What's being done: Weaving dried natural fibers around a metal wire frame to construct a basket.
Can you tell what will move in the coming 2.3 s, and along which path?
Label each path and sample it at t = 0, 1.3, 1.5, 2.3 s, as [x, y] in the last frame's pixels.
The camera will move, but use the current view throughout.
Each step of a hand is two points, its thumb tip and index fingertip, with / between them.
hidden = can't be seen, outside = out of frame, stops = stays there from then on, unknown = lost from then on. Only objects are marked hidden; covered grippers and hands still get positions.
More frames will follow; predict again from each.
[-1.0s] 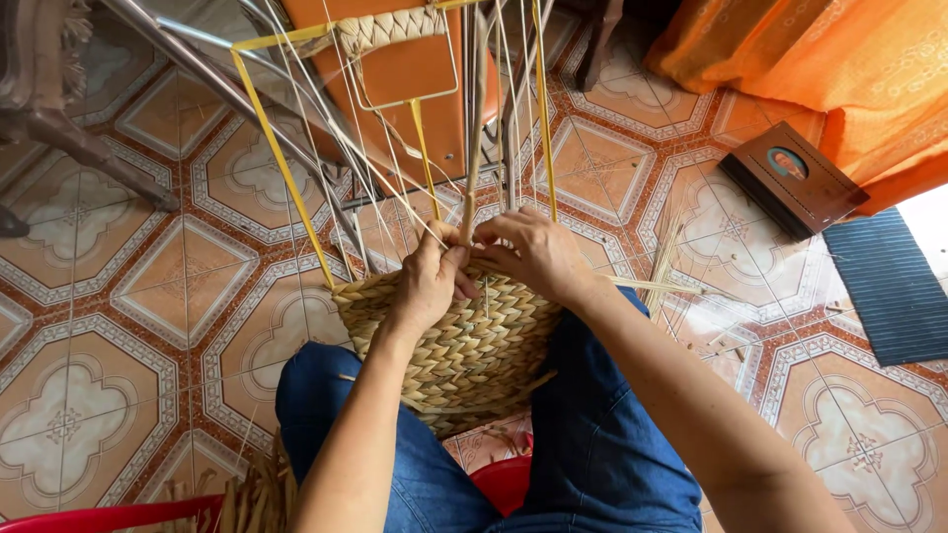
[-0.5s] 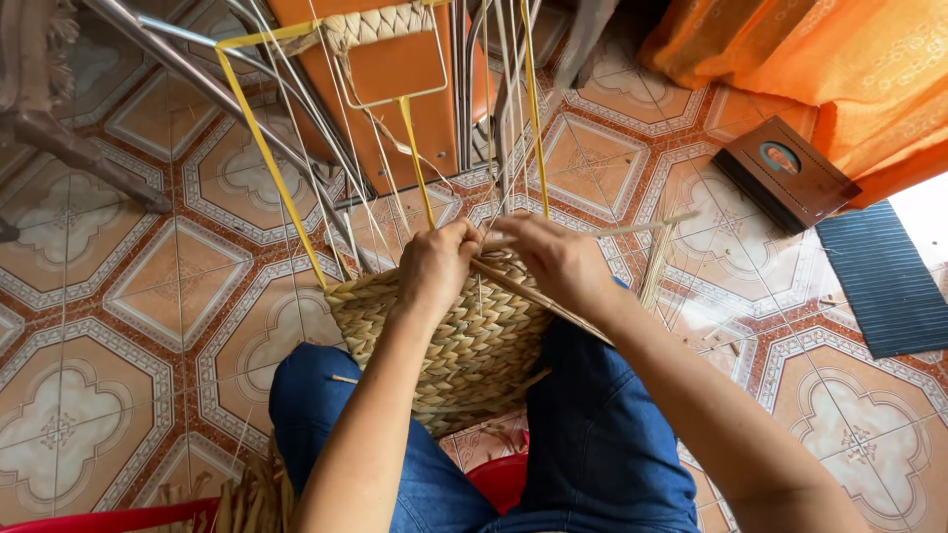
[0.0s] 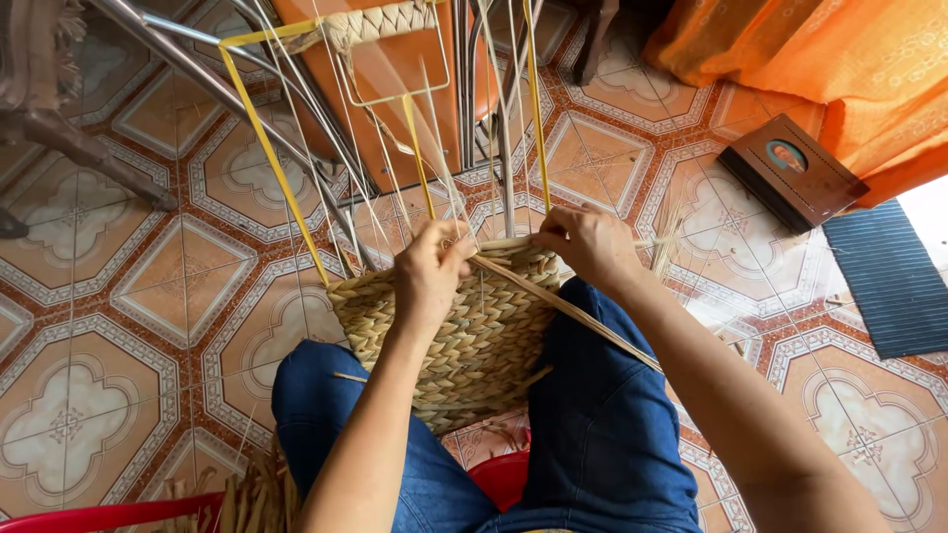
dried fiber strand: [560, 306] [597, 243] [606, 247] [511, 146]
dried fiber strand: [419, 148] [381, 131] [587, 167] [563, 305]
left hand: [474, 243]/[474, 242] [480, 234]/[478, 244] [486, 245]/[478, 241] [498, 252]/[506, 249]
right hand: [536, 238]/[553, 236] [495, 251]/[501, 246] [509, 231]/[510, 223] [514, 255]/[514, 230]

